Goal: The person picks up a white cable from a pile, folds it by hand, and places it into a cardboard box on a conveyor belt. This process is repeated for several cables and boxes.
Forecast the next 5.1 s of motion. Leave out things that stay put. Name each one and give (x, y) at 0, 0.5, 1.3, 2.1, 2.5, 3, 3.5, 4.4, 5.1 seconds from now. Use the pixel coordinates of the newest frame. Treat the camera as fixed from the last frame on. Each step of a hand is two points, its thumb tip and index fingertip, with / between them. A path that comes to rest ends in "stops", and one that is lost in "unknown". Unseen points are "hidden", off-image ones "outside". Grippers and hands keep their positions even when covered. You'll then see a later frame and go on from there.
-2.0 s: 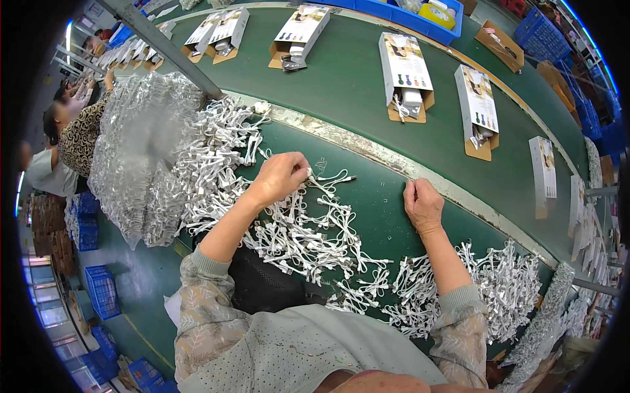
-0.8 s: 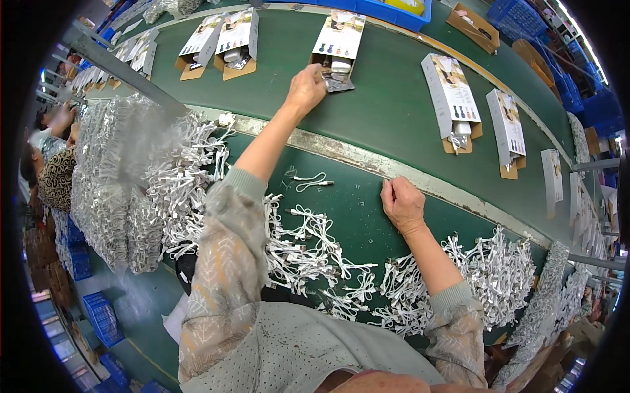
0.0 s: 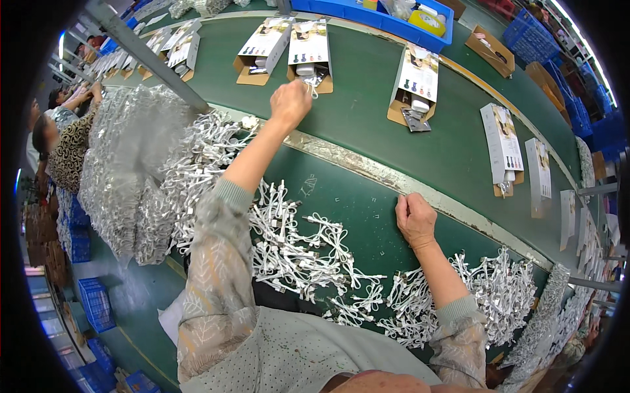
white bundled cable: (312, 86) (360, 87) (403, 100) (403, 100) hidden hidden hidden hidden hidden
white bundled cable: hidden hidden hidden (390, 109) (424, 123) hidden hidden hidden hidden
white bundled cable: hidden hidden hidden hidden (338, 217) (344, 173) (372, 109) (424, 139) hidden
white bundled cable: hidden hidden hidden hidden (342, 218) (341, 195) (341, 195) (344, 81) hidden
white bundled cable: hidden hidden hidden hidden (356, 227) (376, 220) (376, 220) (376, 220) (361, 125)
left hand: (308, 94)/(302, 94) (346, 93)/(343, 91) (326, 210)/(339, 194) (377, 120)/(383, 107) (329, 211)/(330, 208) (335, 172)/(331, 175) (362, 118)/(361, 117) (347, 89)/(342, 84) (353, 134)/(346, 137)

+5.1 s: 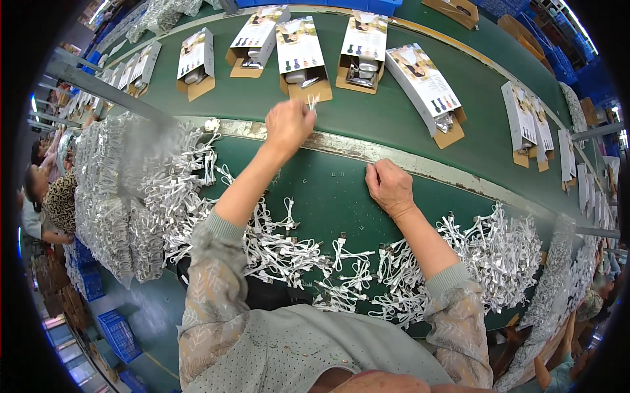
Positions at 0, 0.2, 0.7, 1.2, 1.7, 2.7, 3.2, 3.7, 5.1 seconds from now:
white bundled cable: (312, 102) (324, 79) (362, 89) (362, 89) (362, 89) hidden hidden hidden hidden
white bundled cable: hidden hidden (343, 239) (311, 59) hidden hidden hidden hidden hidden
white bundled cable: hidden hidden (360, 244) (366, 231) (370, 226) (379, 85) hidden hidden hidden
white bundled cable: hidden hidden hidden hidden hidden hidden (303, 179) (302, 89) hidden
white bundled cable: hidden hidden hidden hidden hidden hidden (307, 196) (297, 175) (297, 175)
white bundled cable: hidden hidden hidden hidden hidden hidden (342, 175) (342, 175) (330, 174)
left hand: (309, 113)/(303, 117) (321, 83)/(316, 82) (324, 235)/(325, 230) (312, 67)/(304, 64) (359, 232)/(355, 224) (284, 254)/(304, 220) (306, 184)/(305, 163) (302, 99)/(298, 95) (319, 153)/(328, 145)

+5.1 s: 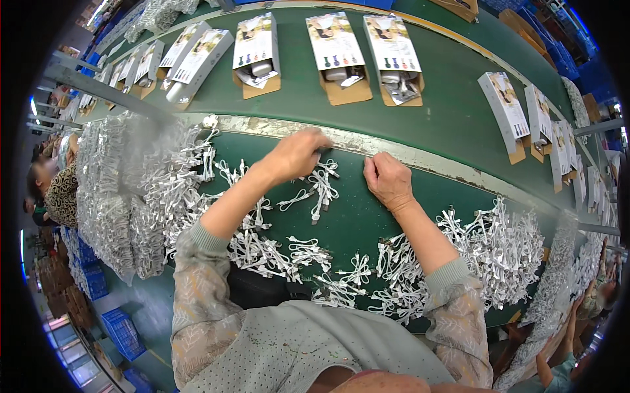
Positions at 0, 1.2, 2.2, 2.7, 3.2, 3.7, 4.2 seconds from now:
white bundled cable: (328, 169) (366, 94) hidden hidden hidden hidden hidden
white bundled cable: hidden hidden (349, 111) (365, 106) hidden hidden hidden
white bundled cable: hidden hidden hidden hidden (287, 109) (333, 73) (364, 74)
white bundled cable: hidden (327, 184) (327, 184) (327, 184) (342, 184) (333, 192) (409, 125)
left hand: (317, 149)/(326, 140) (352, 95)/(343, 89) (345, 122)/(335, 121) (327, 146)/(343, 137) (285, 123)/(278, 125) (334, 89)/(328, 80) (346, 111)/(347, 101)
right hand: (368, 160)/(377, 167) (368, 162)/(376, 168) (368, 160)/(375, 165) (367, 159)/(375, 164) (345, 188)/(355, 184) (335, 200)/(345, 199) (415, 113)/(417, 117)

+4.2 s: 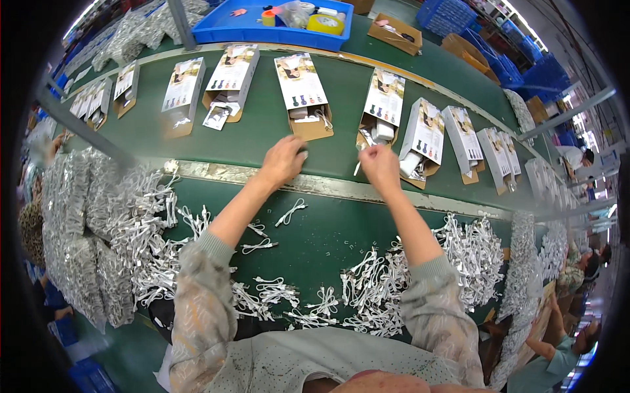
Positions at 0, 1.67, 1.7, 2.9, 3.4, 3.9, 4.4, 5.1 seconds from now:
white bundled cable: (290, 211) (297, 127) (296, 128) hidden hidden hidden hidden hidden
white bundled cable: (259, 246) (259, 246) (255, 256) (286, 186) (300, 101) hidden hidden hidden
white bundled cable: hidden hidden hidden hidden hidden (220, 229) (279, 209) (334, 124)
white bundled cable: hidden hidden hidden hidden (238, 243) (226, 211) (230, 211) (273, 127)
left hand: (301, 154)/(302, 145) (290, 132)/(287, 133) (291, 129)/(288, 128) (207, 217)/(205, 208) (240, 251)/(236, 246) (229, 214)/(230, 215) (224, 219)/(219, 221) (279, 136)/(270, 142)
right hand: (365, 152)/(367, 155) (282, 253)/(273, 240) (282, 258)/(271, 246) (293, 198)/(294, 198) (305, 108)/(305, 110) (261, 224)/(255, 209) (293, 201)/(298, 200) (301, 197)/(294, 184)

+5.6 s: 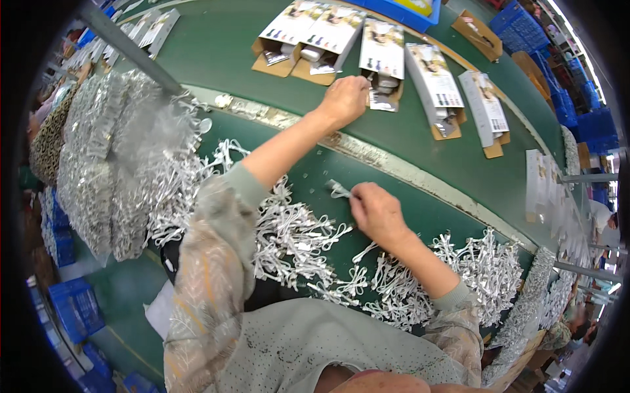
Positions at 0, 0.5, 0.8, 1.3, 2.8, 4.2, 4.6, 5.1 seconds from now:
white bundled cable: (340, 190) (353, 106) (390, 89) hidden hidden hidden hidden hidden
white bundled cable: hidden hidden (269, 206) (298, 162) (254, 75) hidden hidden hidden
white bundled cable: hidden hidden hidden hidden (250, 157) (278, 69) (305, 66) (335, 70)
left hand: (358, 97)/(361, 92) (262, 201)/(279, 195) (262, 203)/(266, 200) (287, 165)/(285, 167) (256, 83)/(255, 83) (272, 55)/(267, 56) (296, 75)/(300, 71) (273, 88)/(268, 88)
right hand: (355, 200)/(357, 195) (355, 121)/(350, 119) (393, 90)/(383, 96) (327, 182)/(321, 169) (369, 164)/(370, 163) stops

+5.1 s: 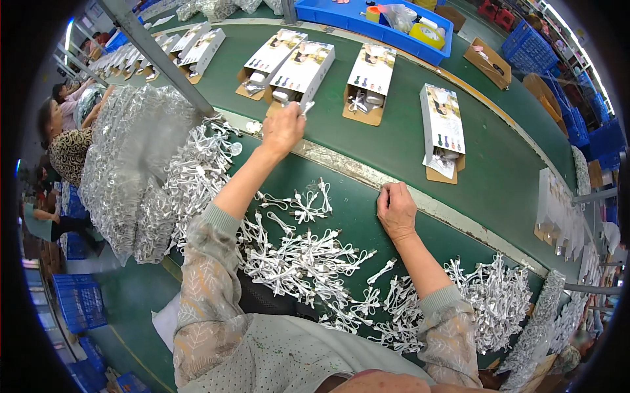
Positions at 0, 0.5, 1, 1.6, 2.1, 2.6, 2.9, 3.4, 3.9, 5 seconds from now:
white bundled cable: (306, 108) (322, 113) hidden hidden hidden hidden hidden hidden hidden hidden
white bundled cable: hidden hidden (288, 133) (338, 104) hidden hidden hidden hidden hidden hidden
white bundled cable: (325, 196) (325, 196) (325, 196) (325, 196) (324, 205) (300, 106) (329, 107) hidden hidden hidden
white bundled cable: hidden hidden hidden hidden hidden hidden hidden (305, 205) (325, 142) (401, 115)
white bundled cable: hidden hidden hidden hidden hidden hidden hidden (315, 212) (325, 191) (326, 187)
white bundled cable: hidden hidden hidden hidden hidden hidden hidden (321, 219) (336, 204) (336, 204)
left hand: (300, 117)/(295, 117) (301, 118)/(309, 108) (275, 133)/(272, 129) (335, 104)/(339, 100) (302, 200)/(315, 192) (299, 118)/(293, 116) (323, 117)/(318, 104) (299, 210)/(293, 209) (313, 151)/(306, 148) (309, 189)/(306, 185)

